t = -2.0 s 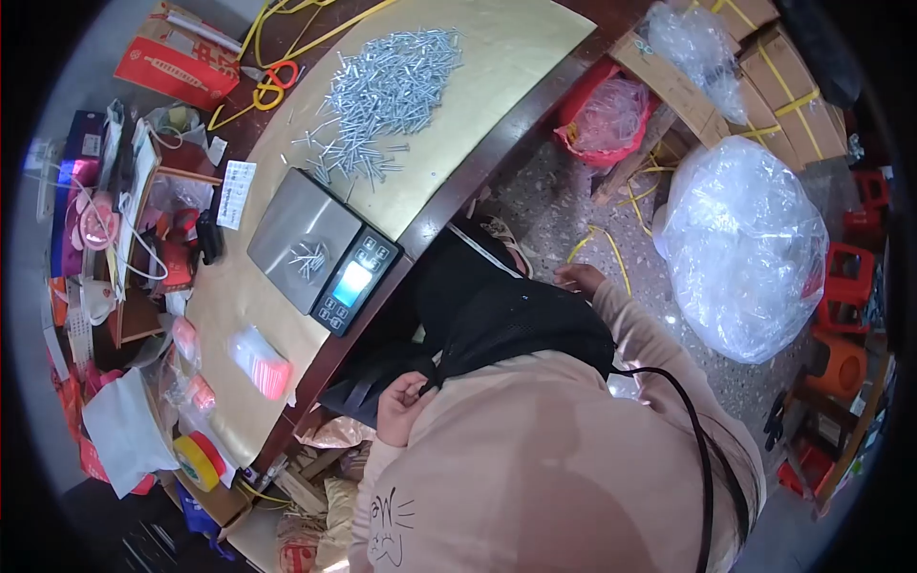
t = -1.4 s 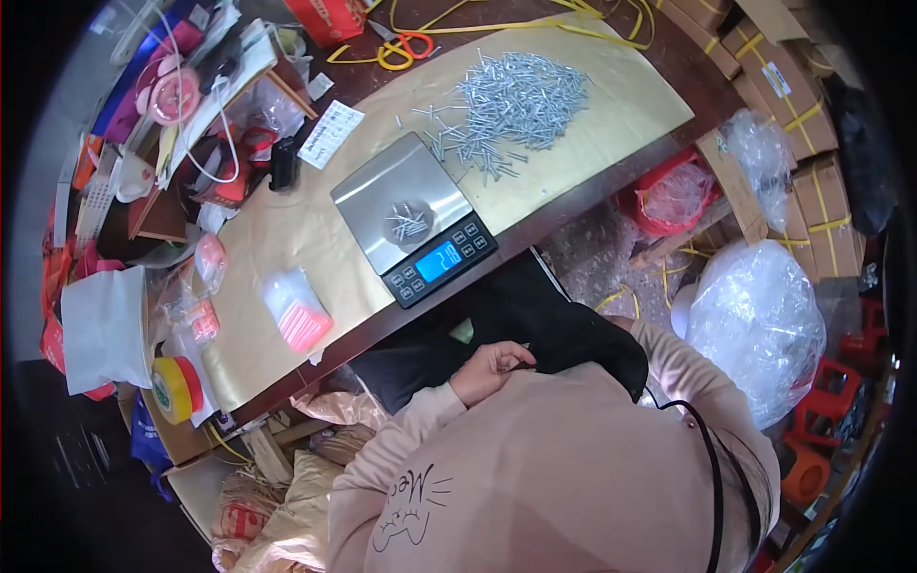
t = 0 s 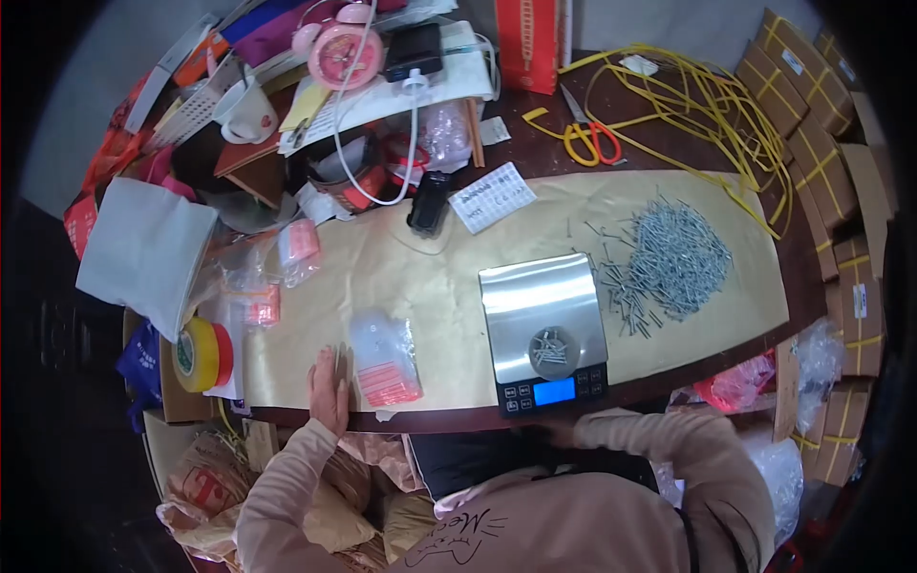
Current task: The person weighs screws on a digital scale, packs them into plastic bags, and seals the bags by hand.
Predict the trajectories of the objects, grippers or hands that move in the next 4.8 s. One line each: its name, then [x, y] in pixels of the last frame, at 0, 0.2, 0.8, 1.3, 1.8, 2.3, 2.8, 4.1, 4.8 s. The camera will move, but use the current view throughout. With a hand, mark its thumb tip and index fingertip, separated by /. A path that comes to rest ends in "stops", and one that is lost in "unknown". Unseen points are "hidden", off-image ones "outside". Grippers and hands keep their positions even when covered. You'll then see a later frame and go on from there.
small translucent plastic cup: [553, 352] [553, 352] [553, 352] [553, 352] [553, 352] [553, 352] [553, 352] [553, 352] [549, 390]
stack of clear zip bags with red seals: [384, 358] [384, 358] [384, 358] [384, 358] [353, 344] [372, 364] [386, 364] stops
small clear zip bag: hidden hidden hidden hidden hidden hidden [443, 361] [553, 449] [518, 389]
small batch of silver screws: [550, 350] [550, 350] [550, 350] [550, 350] [550, 350] [550, 350] [550, 350] [550, 350] [528, 377]
left hand: [341, 387]/[330, 353] [353, 385]/[342, 350] [353, 386]/[343, 351] [353, 380]/[332, 355] [374, 378]/[355, 351] [428, 396]/[425, 381] [436, 394]/[437, 387] [538, 471]/[529, 462] [531, 415]/[533, 402]
right hand: [540, 437]/[538, 431] [527, 424]/[526, 419] [540, 407]/[536, 401] [563, 413]/[555, 405] [570, 457]/[557, 440] [538, 453]/[525, 443] [558, 441]/[543, 432] [571, 433]/[573, 426] [555, 402]/[529, 386]

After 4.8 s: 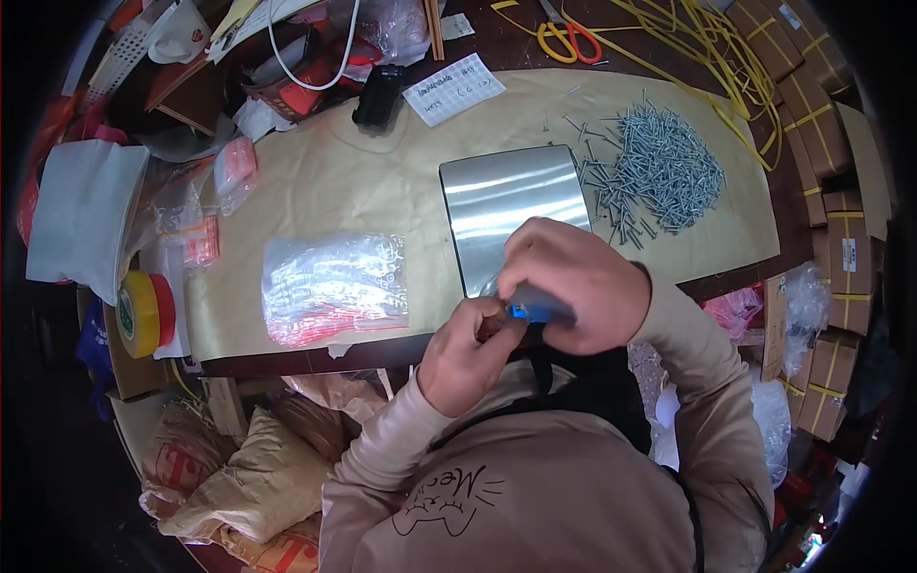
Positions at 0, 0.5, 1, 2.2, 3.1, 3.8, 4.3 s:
small translucent plastic cup: [537, 302] [528, 243] stops
small clear zip bag: [496, 304] [500, 306] [517, 369] [364, 404] hidden hidden hidden
small batch of silver screws: [505, 289] [486, 316] hidden [363, 407] hidden hidden hidden
small batch of silver screws: hidden hidden hidden [629, 174] [554, 221] [519, 248] [519, 248]
left hand: [515, 338]/[517, 320] [470, 338]/[468, 330] [518, 380]/[518, 352] [331, 403]/[328, 396] [397, 320]/[401, 297] [412, 316]/[412, 297] [404, 313]/[406, 303]
right hand: [548, 317]/[515, 294] [533, 280]/[534, 216] [548, 375]/[551, 367] [641, 192]/[623, 158] [554, 223]/[544, 214] [605, 182]/[579, 179] [555, 224]/[545, 232]

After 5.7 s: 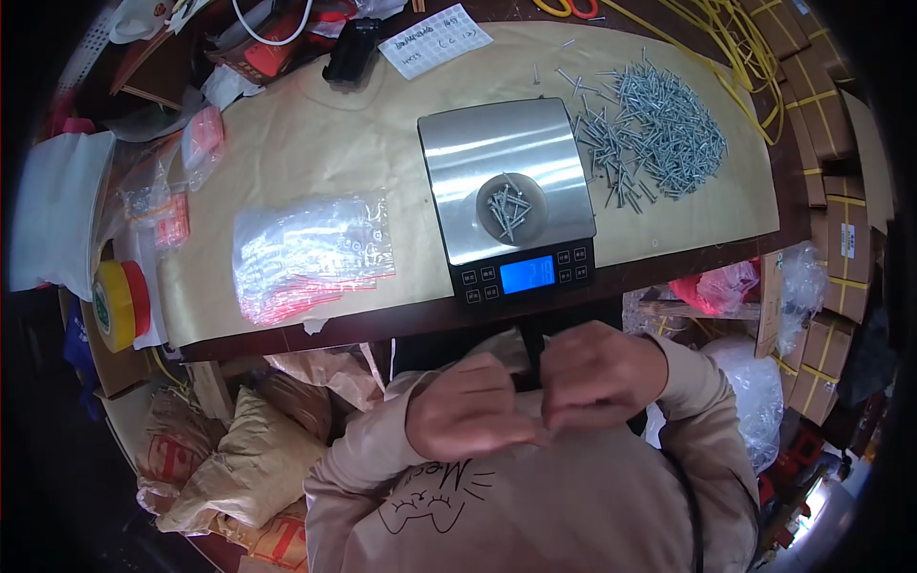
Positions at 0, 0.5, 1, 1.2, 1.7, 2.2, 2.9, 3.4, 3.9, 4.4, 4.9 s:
small translucent plastic cup: [510, 208] [510, 208] [533, 284] [536, 310] [521, 210] stops
small clear zip bag: [530, 408] [522, 365] [485, 280] [481, 284] [505, 313] [499, 338] [416, 376] hidden hidden hidden hidden
small batch of silver screws: [507, 209] [507, 209] [528, 289] [518, 299] [493, 322] [457, 348] [415, 377] hidden hidden hidden hidden
small batch of silver screws: hidden hidden hidden hidden hidden hidden hidden [604, 153] [638, 141] [517, 212] [517, 212]
left hand: [529, 440]/[538, 416] [502, 408]/[491, 400] [498, 326]/[501, 318] [506, 329]/[509, 325] [476, 342]/[476, 334] [495, 350]/[493, 335] [381, 396]/[388, 388] [327, 358]/[325, 349] [344, 340]/[344, 328] [369, 299]/[377, 277] [372, 274]/[377, 259]
right hand: [551, 430]/[553, 411] [563, 226]/[561, 186] [551, 303]/[505, 277] [552, 314]/[497, 305] [538, 307]/[533, 267] [516, 355]/[541, 340] [585, 230]/[579, 195] [608, 163]/[602, 137] [640, 150]/[634, 135] [577, 201]/[567, 179] [644, 185]/[646, 176]

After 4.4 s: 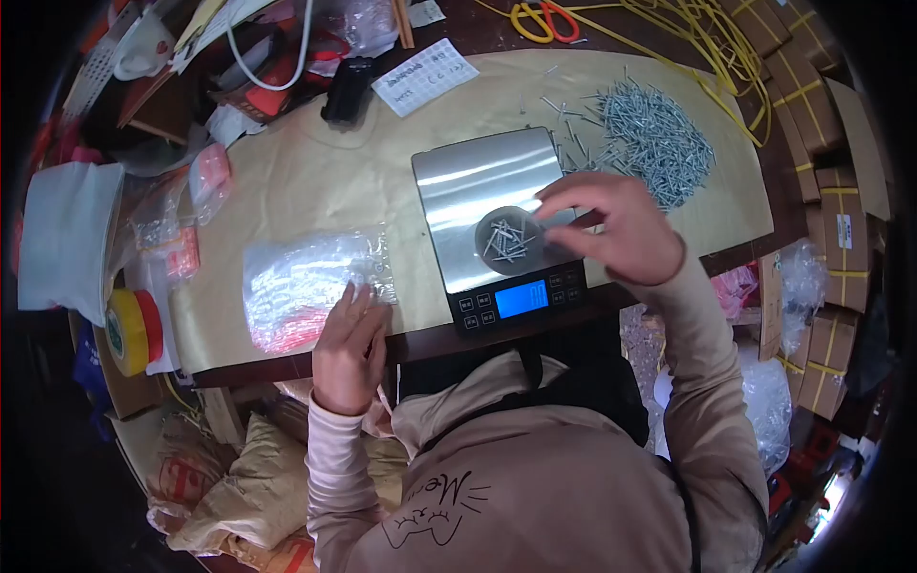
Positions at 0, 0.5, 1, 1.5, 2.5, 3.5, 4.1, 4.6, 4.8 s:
small translucent plastic cup: [509, 239] [509, 239] [509, 239] [509, 239] [509, 239] [509, 239] [509, 239] [513, 237] [537, 281]
small clear zip bag: hidden hidden hidden hidden hidden [498, 360] [566, 393] [507, 344] [503, 315]
small batch of silver screws: [506, 241] [506, 241] [506, 241] [506, 241] [506, 241] [506, 241] [506, 241] [510, 238] [542, 275]
left hand: [373, 327]/[379, 307] [376, 304]/[379, 290] [397, 317]/[387, 295] [456, 276]/[491, 264] [283, 204]/[300, 190] [482, 363]/[480, 362] [524, 396]/[514, 384] [498, 377]/[494, 366] [504, 347]/[508, 332]
right hand: [559, 228]/[548, 208] [630, 204]/[631, 195] [605, 169]/[612, 166] [581, 187]/[555, 189] [617, 234]/[598, 227] [538, 319]/[520, 301] [557, 348]/[564, 357] [519, 274]/[518, 210] [543, 303]/[521, 258]

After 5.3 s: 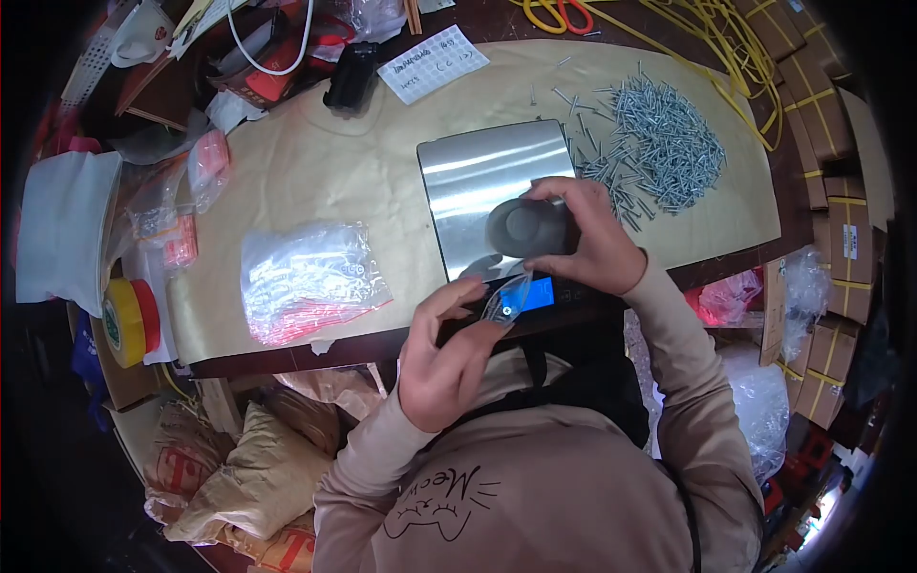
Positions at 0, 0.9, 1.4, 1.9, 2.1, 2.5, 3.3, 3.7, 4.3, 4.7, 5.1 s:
small clear zip bag: [506, 298] [518, 356] [435, 382] hidden hidden hidden hidden hidden hidden hidden hidden
small clear zip bag: hidden hidden hidden hidden hidden hidden hidden [347, 266] [414, 348] [496, 375] [576, 396]
small batch of silver screws: [502, 307] [510, 363] [435, 382] hidden hidden hidden hidden hidden hidden hidden hidden
small batch of silver screws: hidden hidden hidden [594, 166] [590, 172] [612, 162] [522, 238] stops
left hand: [487, 330]/[494, 325] [513, 361]/[516, 349] [394, 404]/[401, 393] [331, 385]/[325, 386] [341, 373]/[337, 370] [350, 359]/[347, 353] [376, 312]/[378, 294] [350, 298]/[355, 280] [402, 338]/[387, 345] [480, 381]/[479, 343] [543, 391]/[518, 391]
right hand: [537, 263]/[534, 193] [538, 368]/[560, 352] [622, 242]/[631, 203] [600, 198]/[598, 143] [588, 193]/[580, 146] [615, 172]/[607, 151] [617, 191]/[614, 178] [625, 209]/[621, 199] [597, 197]/[600, 189] [588, 215]/[591, 206] [557, 352]/[567, 355]

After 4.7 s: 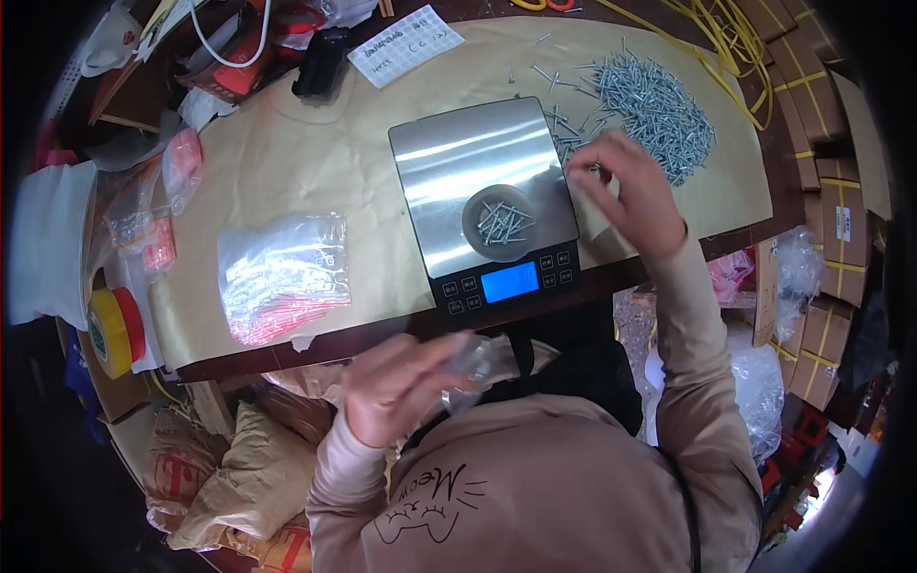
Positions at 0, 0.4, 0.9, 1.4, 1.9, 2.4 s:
small translucent plastic cup: [500, 222] [500, 222] [505, 225] [498, 278] [492, 209] [488, 212]
small clear zip bag: [477, 370] [563, 390] [498, 344] [470, 281] [468, 284] [488, 339]
small batch of silver screws: [502, 222] [502, 222] [506, 225] [488, 257] [466, 293] hidden
left hand: [461, 376]/[457, 336] [527, 386]/[500, 388] [496, 365]/[491, 355] [489, 328]/[497, 318] [464, 324]/[465, 314] [472, 349]/[480, 336]
right hand: [571, 195]/[574, 185] [542, 343]/[553, 346] [511, 276]/[496, 191] [541, 316]/[479, 303] [518, 255]/[501, 185] [511, 336]/[513, 332]

